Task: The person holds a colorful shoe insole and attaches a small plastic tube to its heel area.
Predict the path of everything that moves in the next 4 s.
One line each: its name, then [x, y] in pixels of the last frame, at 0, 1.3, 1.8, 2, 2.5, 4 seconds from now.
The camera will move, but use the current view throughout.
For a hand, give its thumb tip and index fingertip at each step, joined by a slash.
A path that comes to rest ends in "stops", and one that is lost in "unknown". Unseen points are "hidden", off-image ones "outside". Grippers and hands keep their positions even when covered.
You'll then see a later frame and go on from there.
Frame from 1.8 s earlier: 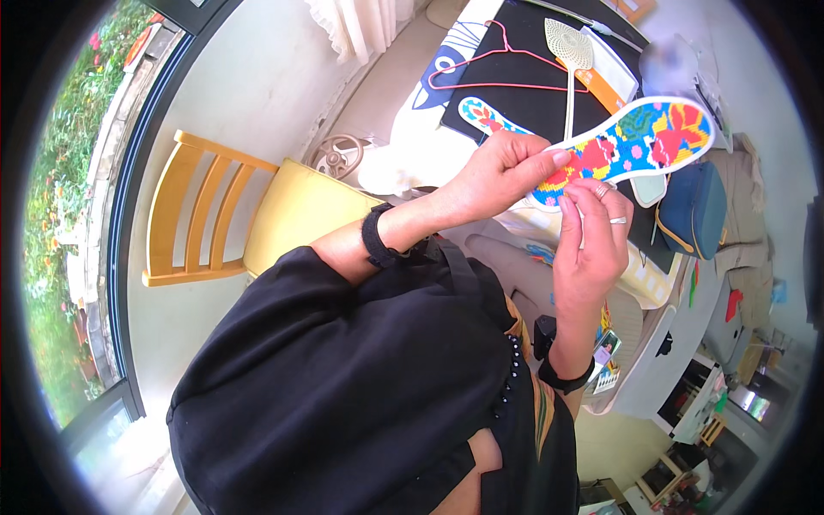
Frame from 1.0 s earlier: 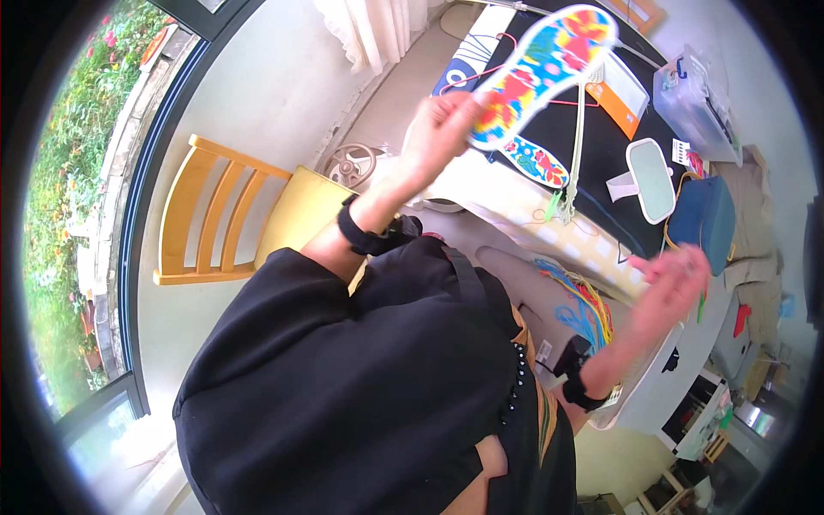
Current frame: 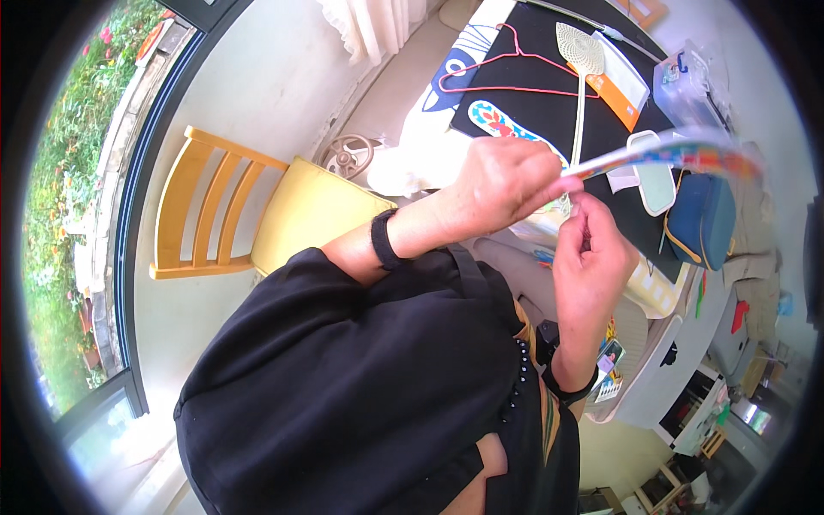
colorful embroidered insole: [644, 154] [440, 30] [593, 115] [592, 111] [619, 107] [602, 96]
sewing needle with blue thread: [570, 193] [708, 311] [556, 172] [551, 169] [560, 186] [562, 177]
left hand: [572, 186]/[536, 179] [449, 77]/[436, 99] [556, 180]/[530, 193] [557, 180]/[530, 193] [553, 137]/[542, 181] [533, 112]/[543, 137]
right hand: [578, 216]/[580, 195] [694, 304]/[701, 294] [567, 192]/[572, 164] [563, 192]/[567, 164] [574, 194]/[567, 181] [576, 205]/[582, 181]

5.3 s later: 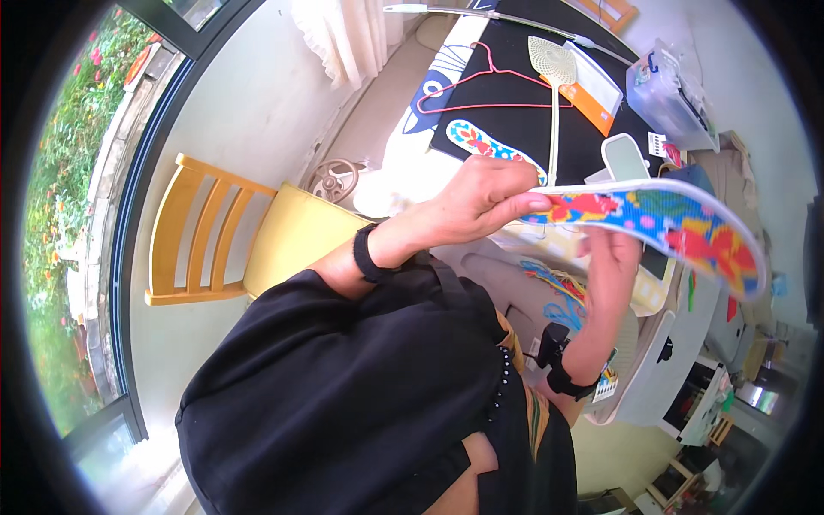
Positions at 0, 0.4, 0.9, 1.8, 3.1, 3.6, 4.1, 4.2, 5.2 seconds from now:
colorful embroidered insole: [637, 215] [639, 219] [627, 246] [394, 49] [587, 136] [575, 144] [458, 80] [480, 86] [575, 125]
sewing needle with blue thread: hidden hidden hidden [700, 324] [545, 207] [557, 199] [711, 297] [701, 276] [532, 196]
left hand: [546, 209]/[519, 201] [545, 208]/[544, 219] [539, 218]/[523, 220] [400, 94]/[395, 114] [535, 167]/[545, 200] [520, 167]/[528, 185] [418, 104]/[427, 124] [435, 110]/[444, 130] [519, 147]/[529, 174]
right hand: [589, 216]/[589, 211] [604, 219]/[590, 196] [557, 237]/[555, 212] [691, 317]/[695, 310] [544, 205]/[551, 188] [561, 215]/[570, 201] [698, 292]/[699, 288] [687, 280]/[689, 275] [544, 226]/[541, 202]

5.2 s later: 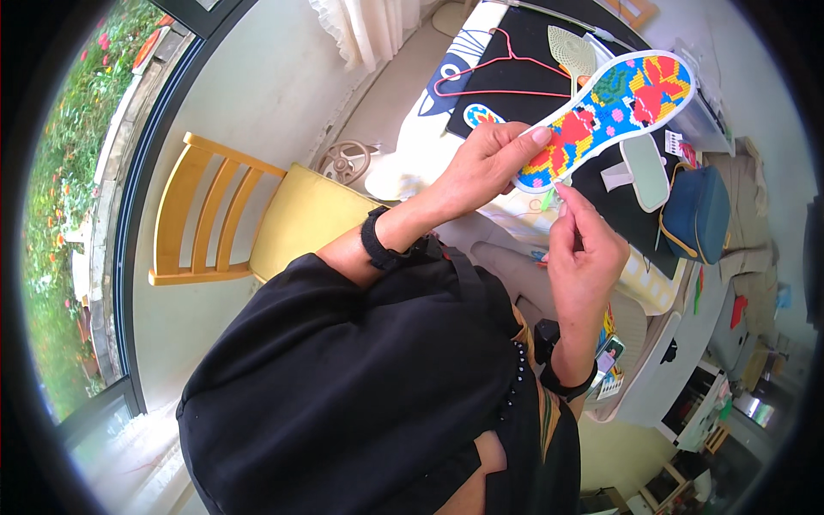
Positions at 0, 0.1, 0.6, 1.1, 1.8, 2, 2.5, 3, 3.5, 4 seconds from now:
colorful embroidered insole: [603, 113] [606, 115] [646, 264] [635, 192] [562, 103] [565, 107] [566, 108] [597, 90] [529, 53] [530, 33]
sewing needle with blue thread: [555, 183] [555, 183] [601, 219] [633, 248] [548, 162] [533, 160] [532, 168] [571, 178] [703, 228] [650, 198]
left hand: [545, 131]/[552, 160] [549, 137]/[553, 162] [560, 230]/[542, 209] [542, 185]/[546, 187] [534, 168]/[513, 181] [537, 177]/[515, 186] [541, 180]/[518, 191] [544, 135]/[556, 168] [504, 91]/[509, 127] [491, 85]/[500, 110]
right hand: [566, 215]/[564, 190] [566, 212]/[565, 189] [573, 231]/[569, 216] [669, 246]/[662, 236] [566, 177]/[567, 150] [548, 184]/[548, 156] [545, 193]/[546, 161] [578, 184]/[584, 173] [707, 253]/[704, 228] [635, 204]/[631, 190]

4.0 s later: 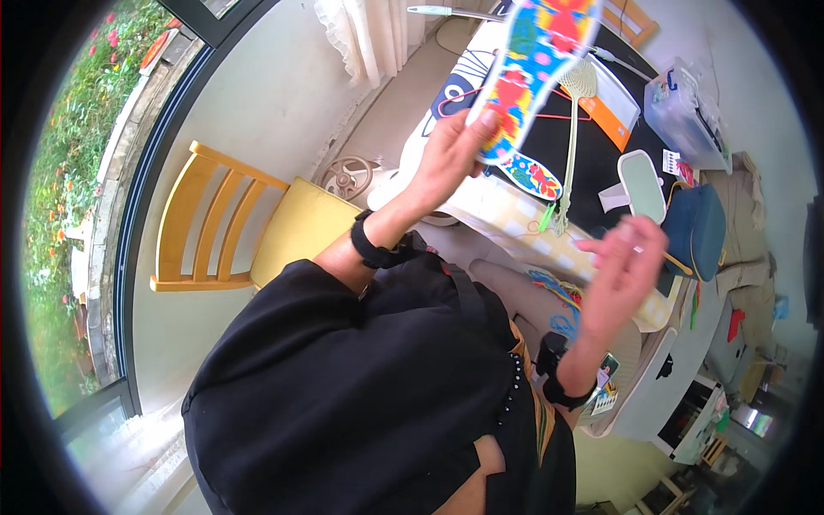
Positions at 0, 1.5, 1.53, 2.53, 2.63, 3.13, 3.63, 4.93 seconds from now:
colorful embroidered insole: [533, 62] [646, 203] [646, 216] [475, 53] [543, 85] [580, 133] [580, 130] [603, 135]
sewing needle with blue thread: [644, 224] hidden hidden [719, 298] [699, 250] [549, 187] [547, 192] [561, 202]
left hand: [494, 115]/[502, 137] [553, 231]/[529, 209] [553, 233]/[531, 211] [451, 91]/[456, 124] [519, 140]/[497, 159] [552, 196]/[532, 205] [549, 171]/[531, 204] [556, 164]/[543, 202]
right hand: [628, 231]/[626, 217] [588, 214]/[578, 208] [581, 221]/[572, 213] [705, 286]/[703, 281] [678, 251]/[677, 241] [561, 205]/[562, 181] [557, 212]/[558, 193] [568, 208]/[570, 201]

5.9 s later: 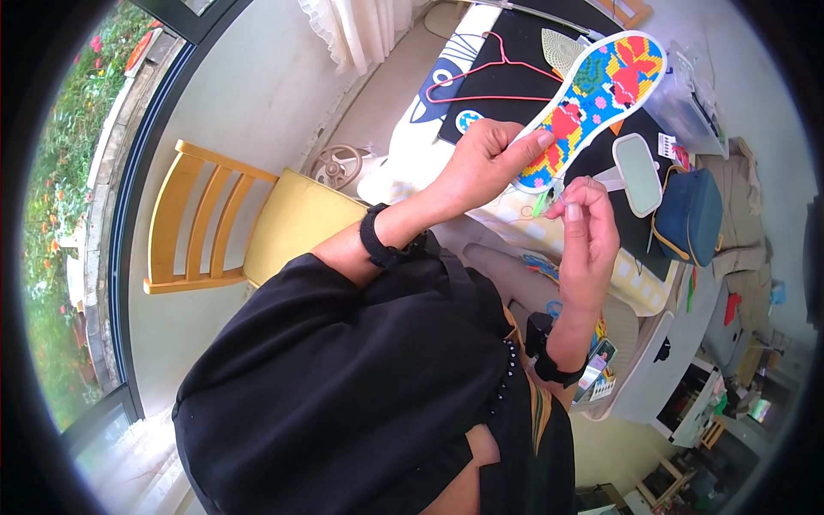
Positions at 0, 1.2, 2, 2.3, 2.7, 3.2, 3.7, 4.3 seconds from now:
colorful embroidered insole: [587, 108] [588, 131] [569, 145] [568, 148] [567, 125] [563, 87] [553, 78] [569, 82]
sewing needle with blue thread: [566, 202] [596, 178] [590, 172] [588, 171] [587, 181] [559, 187] [558, 184] [578, 191]
left hand: [550, 141]/[539, 171] [560, 148]/[533, 181] [539, 145]/[539, 170] [545, 148]/[539, 172] [536, 134]/[533, 164] [526, 119]/[550, 134] [521, 113]/[545, 132] [535, 119]/[553, 143]
right hand: [577, 203]/[572, 195] [615, 191]/[616, 173] [605, 186]/[607, 171] [604, 185]/[605, 167] [603, 197]/[603, 177] [568, 195]/[577, 178] [567, 192]/[564, 173] [591, 190]/[600, 182]

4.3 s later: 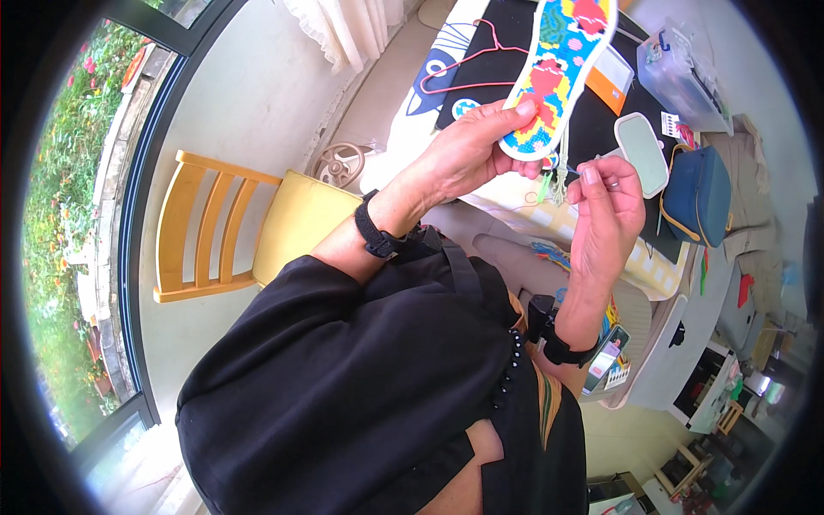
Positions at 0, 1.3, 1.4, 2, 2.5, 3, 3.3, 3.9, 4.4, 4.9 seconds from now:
colorful embroidered insole: [559, 59] [564, 66] [561, 64] [569, 69] [538, 17] outside outside outside outside [513, 7]
sewing needle with blue thread: [578, 173] [583, 168] [598, 165] [659, 180] [763, 288] [773, 401] [770, 394] [758, 406] [757, 418] [758, 381]
left hand: [527, 101]/[549, 124] [533, 104]/[542, 131] [533, 106]/[542, 131] [549, 121]/[552, 129] [523, 91]/[536, 85] [505, 76]/[525, 83] [497, 70]/[524, 80] [493, 67]/[520, 83] [498, 67]/[523, 81] [506, 77]/[528, 87]
right hand: [591, 170]/[600, 162] [597, 170]/[592, 164] [594, 168]/[593, 161] [650, 177]/[655, 167] [757, 314]/[767, 297] [752, 422]/[762, 416] [757, 412]/[760, 411] [749, 442]/[738, 447] [743, 452]/[742, 450] [755, 418]/[751, 411]

